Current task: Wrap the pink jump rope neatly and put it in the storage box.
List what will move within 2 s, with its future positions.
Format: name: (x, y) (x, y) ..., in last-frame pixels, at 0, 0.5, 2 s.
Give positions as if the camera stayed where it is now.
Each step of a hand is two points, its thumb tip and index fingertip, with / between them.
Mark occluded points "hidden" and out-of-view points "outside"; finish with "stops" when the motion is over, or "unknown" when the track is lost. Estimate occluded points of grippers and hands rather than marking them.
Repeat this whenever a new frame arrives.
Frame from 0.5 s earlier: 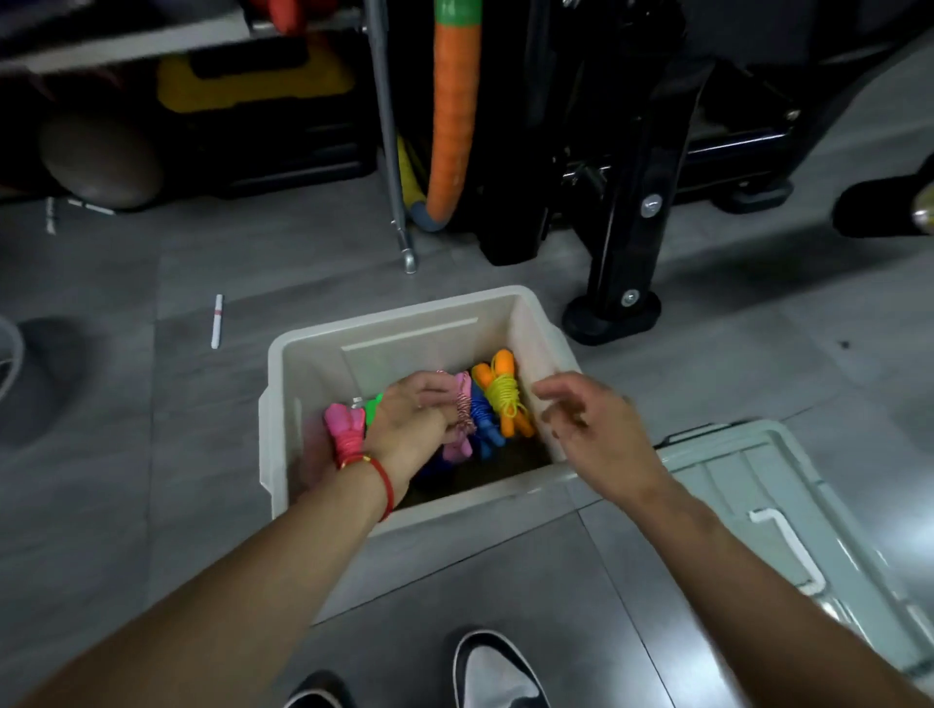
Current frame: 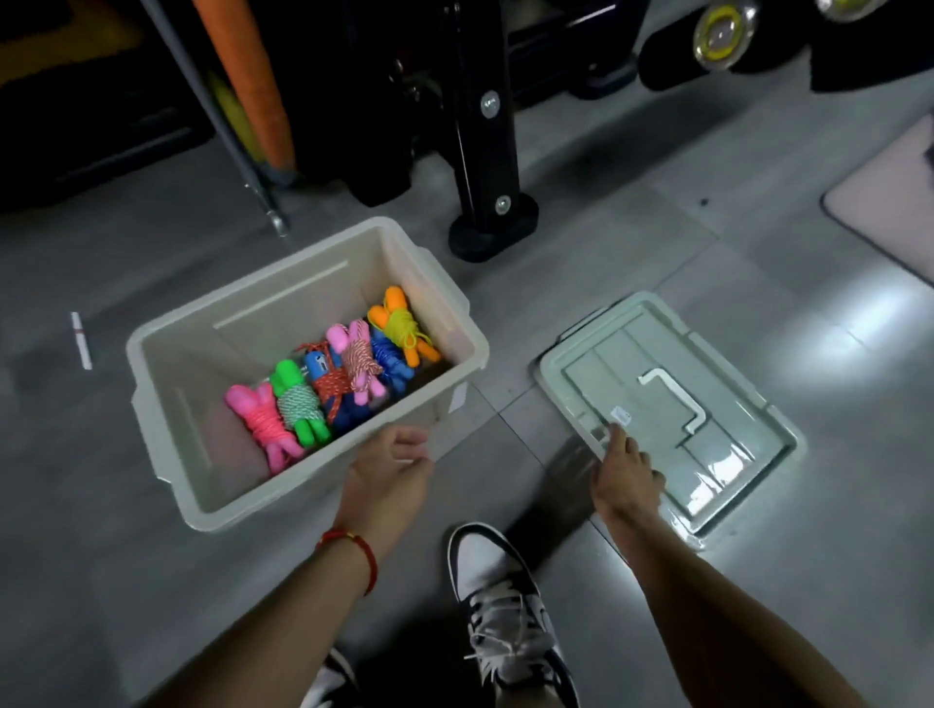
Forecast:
pale green box lid with white handle: (670, 409) (611, 293) (303, 335)
left hand: (423, 467)/(429, 441) (405, 367)/(407, 357) (176, 413)/(162, 404)
right hand: (599, 477)/(610, 434) (638, 365)/(644, 342) (409, 266)/(429, 279)

